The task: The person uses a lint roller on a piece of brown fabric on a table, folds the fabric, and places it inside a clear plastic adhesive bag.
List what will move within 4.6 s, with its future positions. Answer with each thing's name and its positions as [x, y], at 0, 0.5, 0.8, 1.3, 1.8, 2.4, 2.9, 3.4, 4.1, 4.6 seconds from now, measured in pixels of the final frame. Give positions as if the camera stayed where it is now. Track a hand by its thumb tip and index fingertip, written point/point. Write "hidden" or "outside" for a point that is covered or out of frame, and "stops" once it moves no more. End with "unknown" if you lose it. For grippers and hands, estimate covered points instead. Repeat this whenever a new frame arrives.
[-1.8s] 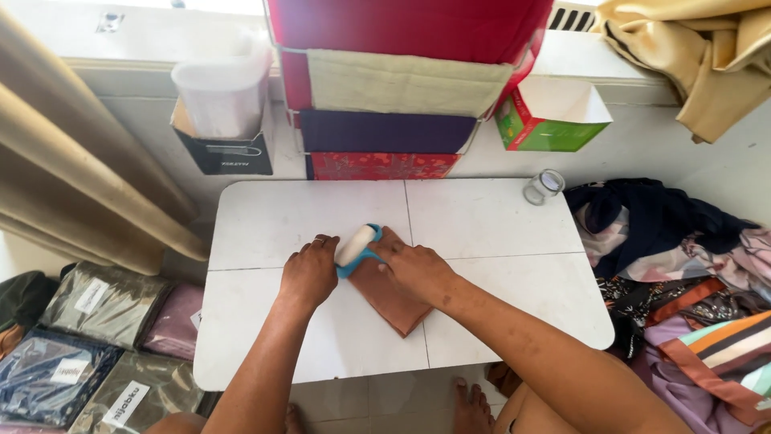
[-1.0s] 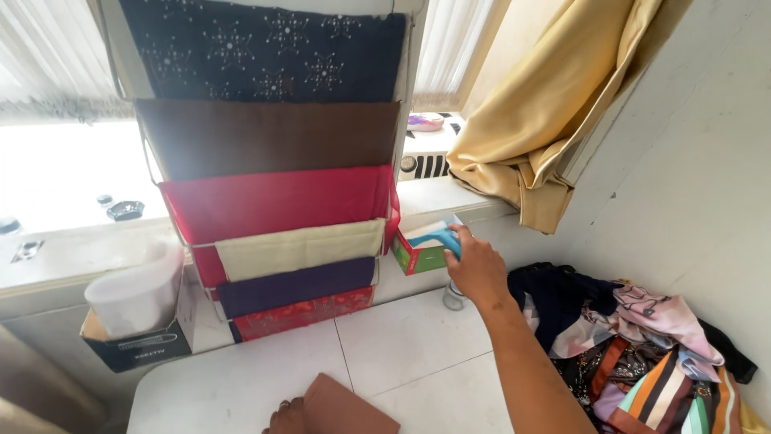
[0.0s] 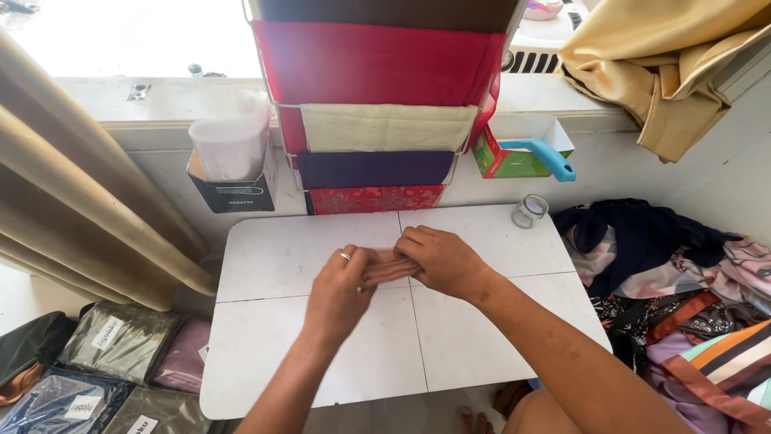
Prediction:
folded brown fabric: [387, 265] [392, 307] stops
blue lint roller: [537, 153] [537, 153] [523, 147] [476, 159] [382, 273] [376, 299] [424, 342] [535, 119] [527, 159] [527, 159]
left hand: [369, 282]/[374, 262] [405, 328]/[392, 317] [399, 340]/[369, 290] [405, 352]/[358, 288] [404, 351]/[348, 288] [338, 335]/[335, 283] [367, 313]/[376, 298] [348, 323]/[361, 303] [358, 336]/[367, 319] [381, 345]/[386, 315]
right hand: [413, 267]/[403, 255] [431, 329]/[428, 322] [513, 150]/[538, 137] [498, 193]/[499, 160] [400, 284]/[393, 266] [395, 308]/[390, 295] [441, 337]/[439, 326] [556, 128]/[561, 109] [233, 178]/[246, 142] [218, 144]/[225, 139]

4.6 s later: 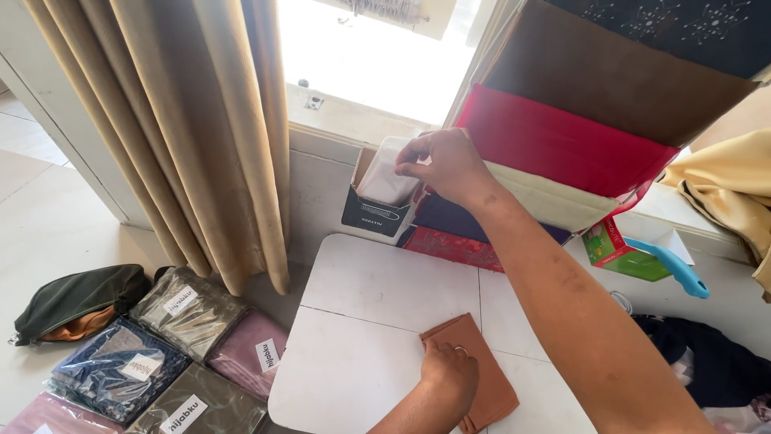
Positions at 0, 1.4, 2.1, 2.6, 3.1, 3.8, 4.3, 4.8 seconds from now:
clear plastic bag: hidden hidden hidden hidden [397, 169] [395, 169] [491, 174] [538, 283]
left hand: [456, 400]/[461, 369] [461, 406]/[464, 368] [462, 413]/[462, 368] [459, 388]/[462, 364] [380, 172]/[384, 132] [392, 176]/[397, 157] [391, 191]/[401, 117] [516, 360]/[494, 289]
right hand: [392, 169]/[397, 166] [358, 157]/[386, 134] [380, 164]/[389, 165] [388, 151]/[394, 151] [397, 173]/[396, 158] [416, 165]/[415, 157] [583, 206]/[592, 201] [520, 374]/[528, 377]

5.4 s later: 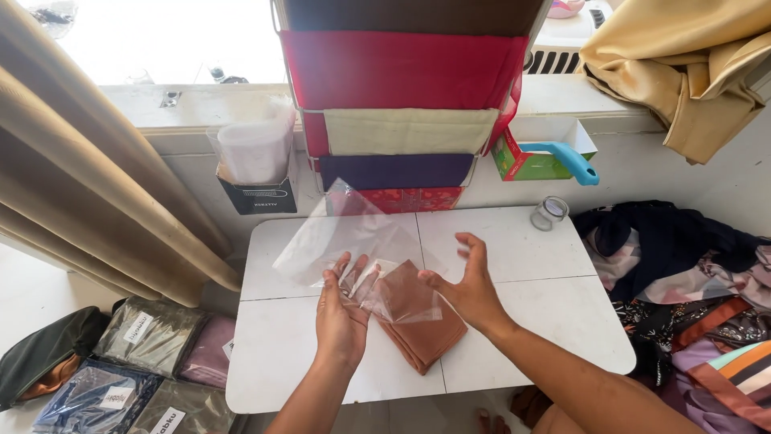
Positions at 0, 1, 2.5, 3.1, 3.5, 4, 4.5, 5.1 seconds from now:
folded brown fabric: [417, 319] [417, 319] [442, 297] [415, 298] [411, 294] [419, 275] [416, 267] [402, 274]
clear plastic bag: [355, 256] [387, 276] [333, 279] [414, 309] stops
left hand: [326, 271]/[347, 255] [346, 298]/[348, 240] [412, 334]/[355, 254] [388, 285]/[395, 280] [379, 304]/[378, 291] [366, 311]/[385, 265] [387, 285]/[371, 270] [361, 270]/[362, 261]
right hand: [422, 273]/[457, 238] [410, 289]/[411, 286] [455, 302]/[447, 289] [445, 293]/[434, 269] [443, 292]/[436, 273] [460, 259]/[451, 257] [468, 254]/[454, 261] [441, 278]/[433, 265]

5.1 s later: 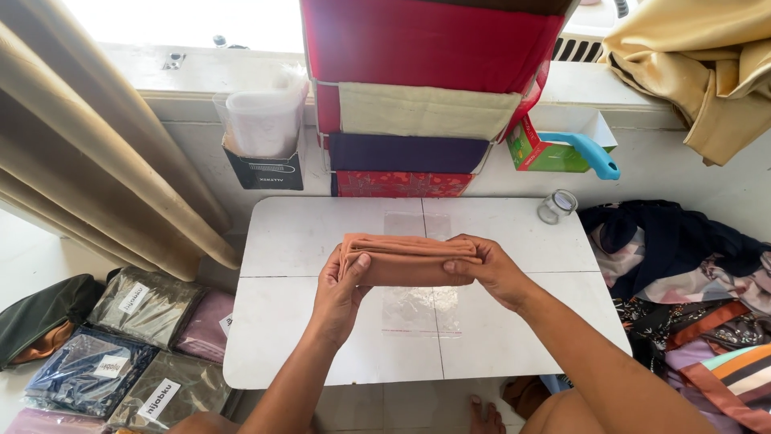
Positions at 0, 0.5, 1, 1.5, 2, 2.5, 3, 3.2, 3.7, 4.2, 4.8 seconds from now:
folded brown fabric: [410, 259] [423, 298] [472, 309] [460, 313] [458, 316] [462, 300] [453, 312] [447, 300] [440, 268] [422, 298] [431, 319]
clear plastic bag: [420, 299] [420, 299] [417, 265] [357, 275] [355, 278] [368, 284] [374, 289] [377, 283] [400, 243] [375, 280] [372, 284]
left hand: [370, 253]/[371, 244] [418, 273]/[414, 261] [393, 302]/[402, 292] [387, 308]/[393, 295] [395, 310]/[398, 306] [407, 287]/[410, 281] [417, 289]/[420, 280] [421, 292]/[426, 281] [344, 263]/[317, 290] [389, 295]/[415, 280] [368, 298]/[392, 291]
right hand: [448, 266]/[441, 252] [419, 343]/[412, 274] [491, 326]/[479, 312] [479, 326]/[464, 312] [467, 326]/[459, 310] [465, 310]/[467, 298] [459, 323]/[457, 309] [451, 314]/[448, 276] [447, 278]/[442, 245] [435, 314]/[417, 256] [444, 301]/[428, 257]

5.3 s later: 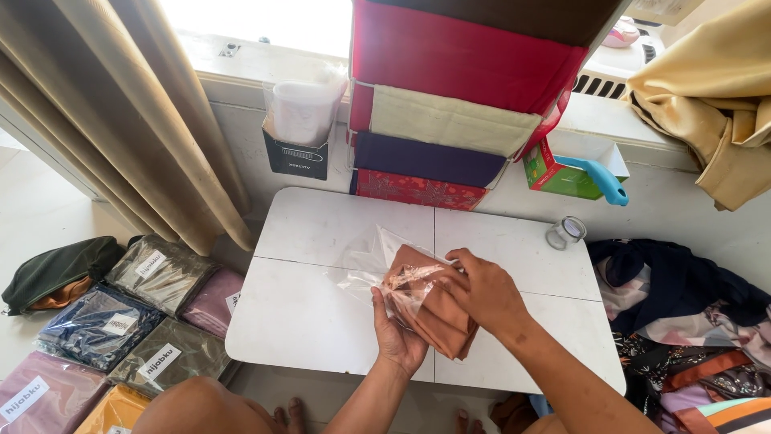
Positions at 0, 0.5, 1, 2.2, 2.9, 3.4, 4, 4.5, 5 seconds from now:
folded brown fabric: [430, 301] [427, 282] [419, 285] [436, 298] [413, 274] [437, 282] [474, 235] [445, 233] [443, 240]
clear plastic bag: [389, 277] [376, 268] [368, 265] [408, 267] [385, 263] [422, 282] [466, 248] [438, 252] [439, 249]
left hand: [373, 286]/[408, 276] [369, 276]/[400, 274] [366, 273]/[399, 264] [400, 269]/[445, 279] [379, 252]/[403, 254] [381, 251]/[408, 286] [440, 257]/[442, 248] [427, 234]/[426, 233] [426, 229]/[426, 230]
right hand: [444, 279]/[448, 262] [418, 331]/[418, 300] [423, 344]/[420, 288] [408, 361]/[404, 278] [430, 331]/[410, 288] [469, 291]/[453, 282] [550, 257]/[511, 175] [470, 236]/[469, 226] [473, 246]/[473, 225]

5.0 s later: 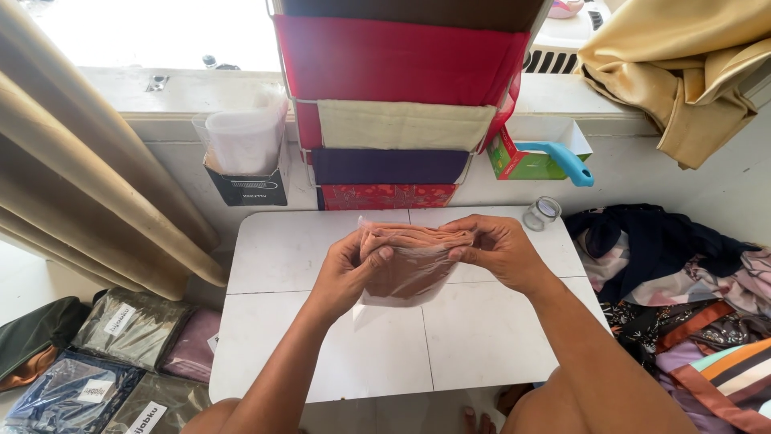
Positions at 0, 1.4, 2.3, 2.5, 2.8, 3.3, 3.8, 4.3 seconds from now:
folded brown fabric: [410, 259] [405, 290] [407, 278] [393, 286] stops
clear plastic bag: [406, 271] [407, 283] [422, 268] [405, 283] stops
small white label card: hidden hidden hidden hidden hidden hidden [554, 200] [477, 279]
left hand: [392, 248]/[394, 248] [386, 251]/[392, 227] [365, 289]/[372, 278] [350, 265]/[320, 243] [368, 323]/[399, 304] [360, 318]/[373, 289] [342, 335]/[360, 329] [352, 332]/[359, 316]
right hand: [445, 256]/[441, 233] [426, 296]/[413, 276] [448, 263]/[444, 257] [456, 310]/[468, 327] [504, 278]/[515, 280] [543, 208]/[547, 205] [563, 194]/[572, 192] [476, 279]/[478, 269]

